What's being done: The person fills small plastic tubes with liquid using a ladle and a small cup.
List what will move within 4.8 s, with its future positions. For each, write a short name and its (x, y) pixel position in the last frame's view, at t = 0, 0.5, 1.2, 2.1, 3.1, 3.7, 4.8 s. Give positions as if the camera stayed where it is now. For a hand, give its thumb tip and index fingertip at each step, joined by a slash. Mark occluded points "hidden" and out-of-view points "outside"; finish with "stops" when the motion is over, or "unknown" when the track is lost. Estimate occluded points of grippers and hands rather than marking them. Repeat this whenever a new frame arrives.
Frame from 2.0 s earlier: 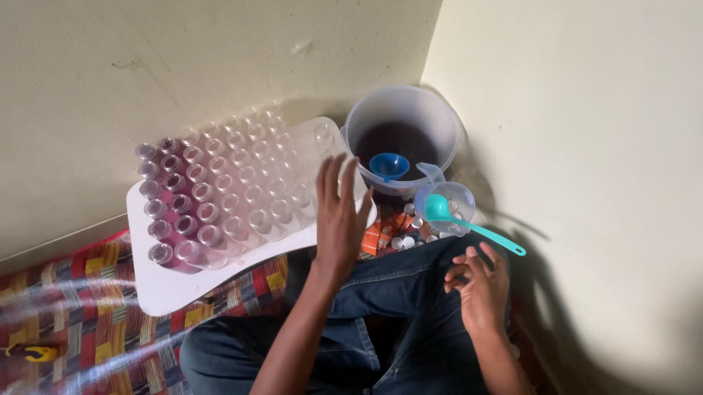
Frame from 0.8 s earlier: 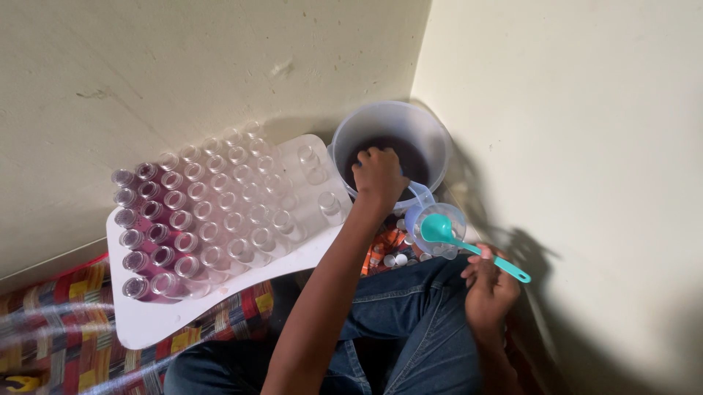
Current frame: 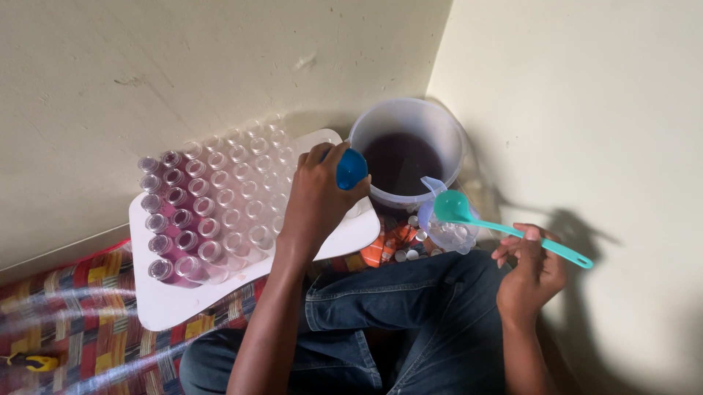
turquoise plastic ladle: (503, 229) (424, 143) (388, 166) (388, 170) (402, 150) (415, 142) (422, 94)
left hand: (366, 182)/(349, 146) (373, 191)/(347, 154) (379, 183)/(350, 154) (374, 186)/(350, 160) (376, 183)/(350, 155) (379, 183)/(351, 153) (380, 187)/(326, 135)
right hand: (535, 231)/(518, 228) (436, 137)/(431, 136) (388, 169)/(393, 178) (395, 175)/(398, 179) (399, 123)/(401, 141) (426, 102)/(423, 124) (443, 21)/(435, 65)

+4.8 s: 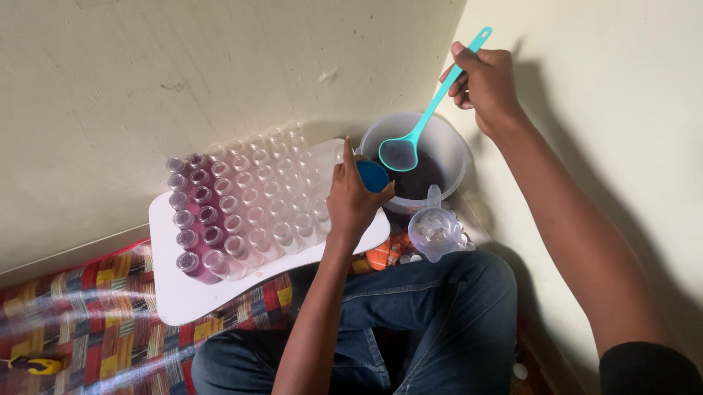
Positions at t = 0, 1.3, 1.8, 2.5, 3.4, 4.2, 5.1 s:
turquoise plastic ladle: (433, 105) (400, 118) stops
clear plastic measuring jug: (435, 230) (435, 230) (435, 230) (435, 230) (435, 230) (459, 217) (458, 220)
left hand: (394, 187)/(346, 139) (391, 186)/(342, 136) (392, 185)/(356, 146) (392, 187)/(368, 156) stops
right hand: (454, 44)/(446, 81) (410, 66)/(406, 99) (404, 70)/(401, 101) (401, 79)/(400, 101) (449, 176)/(452, 169) (480, 200)/(476, 196) (475, 195)/(465, 192)

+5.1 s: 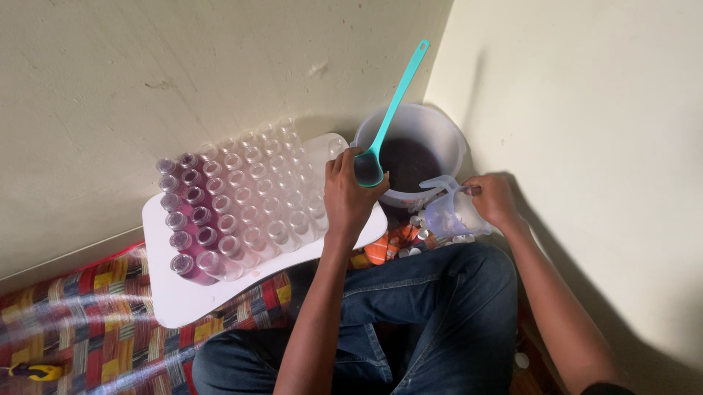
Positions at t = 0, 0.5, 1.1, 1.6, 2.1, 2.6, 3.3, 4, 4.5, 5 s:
turquoise plastic ladle: (391, 112) (390, 112) (390, 114) (388, 114) (387, 115) (381, 119) (369, 158) (394, 211) (388, 224) (444, 190)
left hand: (388, 178)/(363, 155) (386, 178)/(362, 154) (386, 178)/(363, 155) (386, 180)/(362, 154) (386, 180)/(354, 144) (386, 182)/(356, 150) (382, 184)/(357, 158) (385, 193)/(365, 153) (386, 193)/(355, 147) (384, 196)/(340, 143)
right hand: (472, 186)/(462, 184) (458, 191)/(456, 184) (417, 140)/(414, 132) (383, 104)/(379, 118) (381, 108)/(379, 123) (372, 119)/(373, 136) (356, 162)/(358, 163) (387, 214)/(381, 211) (391, 240)/(384, 224) (458, 207)/(449, 188)

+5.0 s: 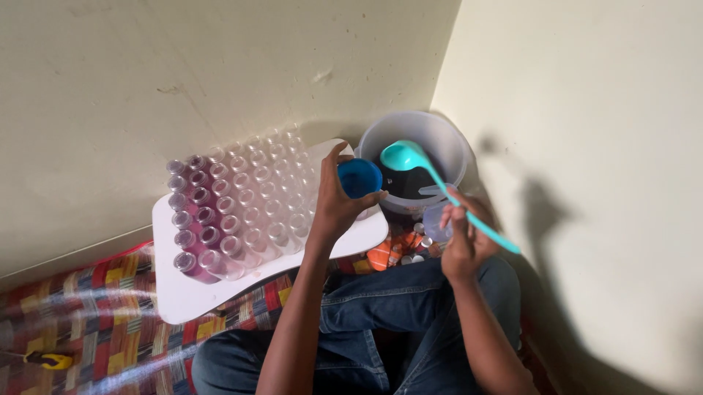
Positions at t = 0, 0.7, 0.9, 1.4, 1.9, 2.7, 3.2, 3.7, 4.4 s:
turquoise plastic ladle: (445, 192) (398, 178) (397, 177) (397, 181) (396, 187) (397, 182) (397, 181) (411, 166) (429, 152)
right hand: (458, 209)/(450, 190) (396, 174)/(394, 172) (394, 178)/(395, 182) (391, 179)/(397, 186) (393, 187)/(397, 197) (396, 180)/(399, 193) (395, 166)/(396, 181) (420, 134)/(413, 149) (469, 104)/(454, 120)

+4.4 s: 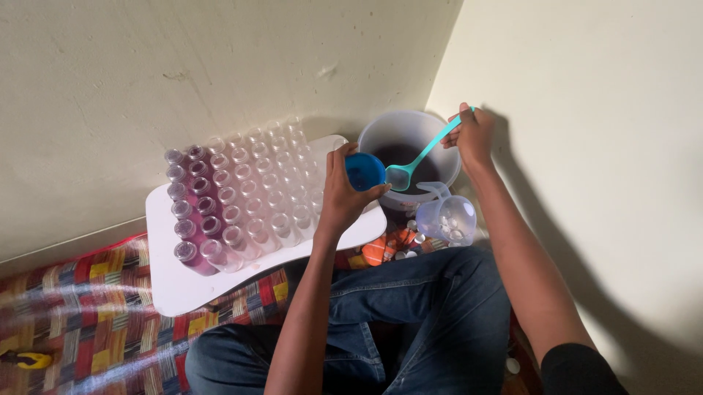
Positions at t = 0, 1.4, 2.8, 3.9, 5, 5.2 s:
turquoise plastic ladle: (426, 150) (401, 121) (361, 213) (407, 169) (389, 173) (391, 168)
right hand: (466, 105)/(451, 120) (430, 54)/(422, 79) (360, 266)/(353, 252) (405, 157)/(409, 159) (393, 180)/(397, 179) (394, 174)/(397, 175)

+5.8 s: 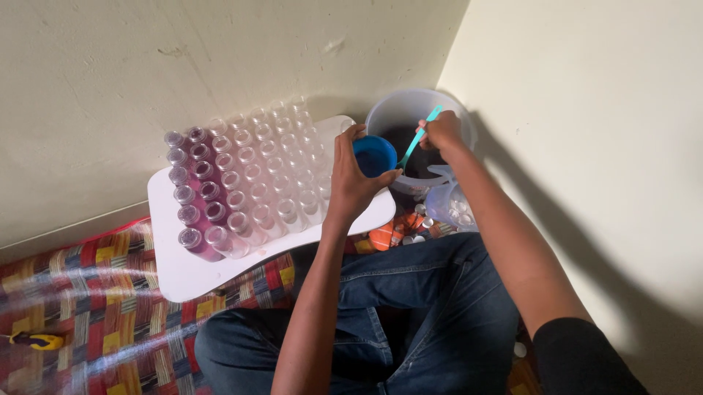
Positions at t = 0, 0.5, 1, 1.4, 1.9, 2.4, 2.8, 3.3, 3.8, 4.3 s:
turquoise plastic ladle: (416, 140) (429, 134) (442, 124) (461, 104) (456, 85) (422, 99) (416, 103) stops
right hand: (420, 119)/(424, 130) (448, 108)/(449, 117) (467, 90)/(462, 101) (493, 67)/(488, 77) (485, 40)/(482, 60) (446, 60)/(442, 76) (437, 63)/(434, 81) stops

